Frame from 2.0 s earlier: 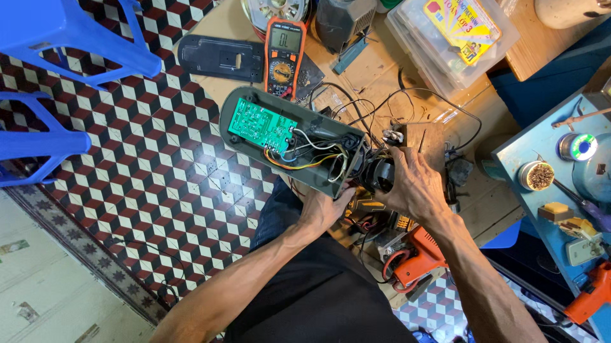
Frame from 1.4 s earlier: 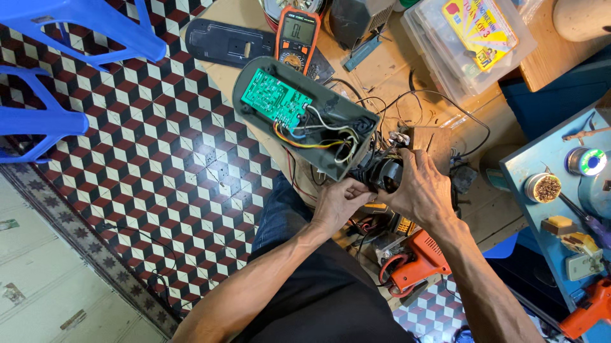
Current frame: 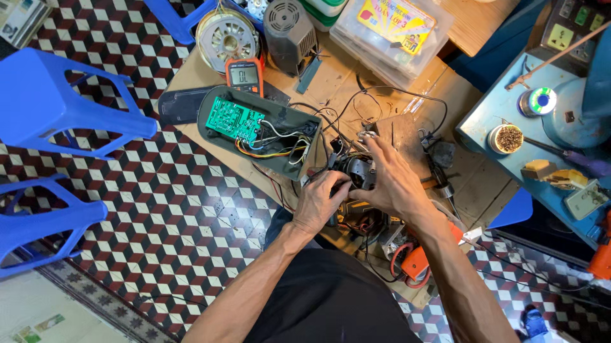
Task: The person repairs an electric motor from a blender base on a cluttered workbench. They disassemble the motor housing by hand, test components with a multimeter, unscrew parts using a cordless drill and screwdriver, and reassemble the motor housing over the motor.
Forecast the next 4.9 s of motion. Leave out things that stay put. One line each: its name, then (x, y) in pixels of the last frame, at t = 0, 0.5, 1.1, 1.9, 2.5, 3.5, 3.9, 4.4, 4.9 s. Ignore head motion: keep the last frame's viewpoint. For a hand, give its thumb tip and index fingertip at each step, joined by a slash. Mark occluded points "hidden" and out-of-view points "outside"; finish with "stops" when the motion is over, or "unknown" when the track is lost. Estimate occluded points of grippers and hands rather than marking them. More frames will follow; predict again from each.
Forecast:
electric motor with metal bracket: (357, 173) (370, 171) (354, 174) (355, 178) (356, 177) (356, 175) (354, 179) (361, 179) (361, 176)
long thin motor screw: hidden hidden hidden hidden hidden hidden (411, 118) (441, 26) (489, 68)
left hand: (349, 186)/(345, 178) (351, 160)/(362, 146) (343, 147)/(351, 153) (345, 157)/(348, 156) (339, 158)/(349, 156) (345, 158)/(354, 155) (345, 158)/(354, 156) (344, 162)/(352, 160) (341, 160)/(348, 157)
right hand: (356, 194)/(374, 137) (369, 194)/(379, 189) (379, 195)/(386, 192) (378, 170)/(374, 178) (380, 173)/(380, 180) (378, 169)/(376, 169) (402, 141)/(402, 142) (424, 51)/(430, 51) (524, 155)/(530, 157)

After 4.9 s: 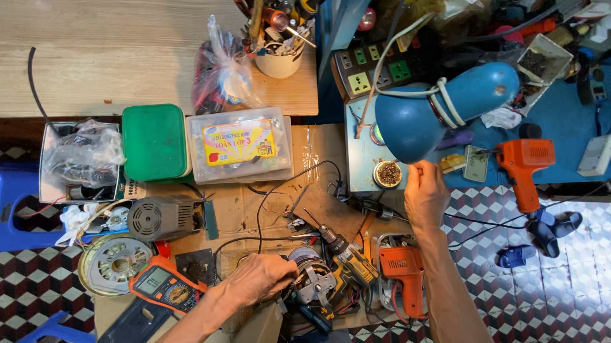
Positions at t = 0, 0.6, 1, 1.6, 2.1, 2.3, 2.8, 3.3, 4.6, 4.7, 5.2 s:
electric motor with metal bracket: (315, 280) (313, 278) (306, 277) (306, 278) (315, 280) (315, 280) (316, 278) (317, 268) (314, 278) stops
long thin motor screw: (336, 150) (405, 151) stops
left hand: (289, 281)/(293, 274) (290, 279)/(293, 271) (294, 277)/(294, 267) (292, 278)/(296, 270) (291, 274)/(293, 266) (292, 275)/(295, 265) (291, 266)/(295, 257) (292, 260)/(294, 253) (288, 276)/(290, 269) (290, 276)/(292, 266) (291, 274)/(294, 265)
right hand: (411, 166)/(416, 165) (350, 272)/(354, 240) (303, 306)/(310, 255) (305, 305)/(310, 257) (318, 307)/(329, 283) (312, 313)/(319, 302) (315, 315)/(309, 304) (316, 304)/(311, 297) (370, 183)/(373, 183) (368, 181)/(371, 180) (327, 301)/(332, 255)

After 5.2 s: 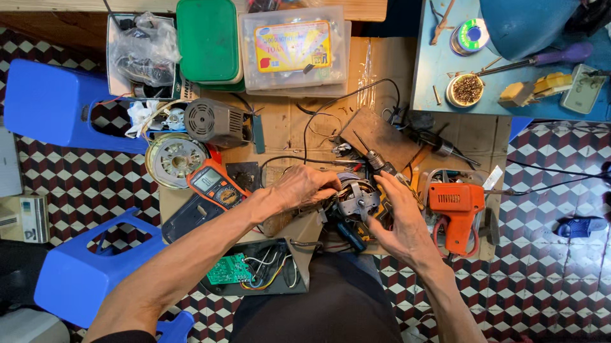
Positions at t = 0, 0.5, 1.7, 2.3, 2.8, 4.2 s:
grey-green blender base with circuit board: (258, 265) (258, 265) (271, 269) (307, 286) stops
electric motor with metal bracket: (356, 199) (349, 198) (353, 194) (348, 186) (352, 189) (364, 204)
left hand: (334, 192)/(337, 185) (335, 193)/(338, 184) (287, 272)/(277, 216) (344, 191)/(342, 191) (345, 192)/(341, 184) (371, 166)/(372, 175)
right hand: (368, 219)/(380, 176) (354, 226)/(352, 178) (364, 228)/(353, 181) (362, 227)/(353, 187) (375, 232)/(351, 186) (371, 239)/(359, 208)

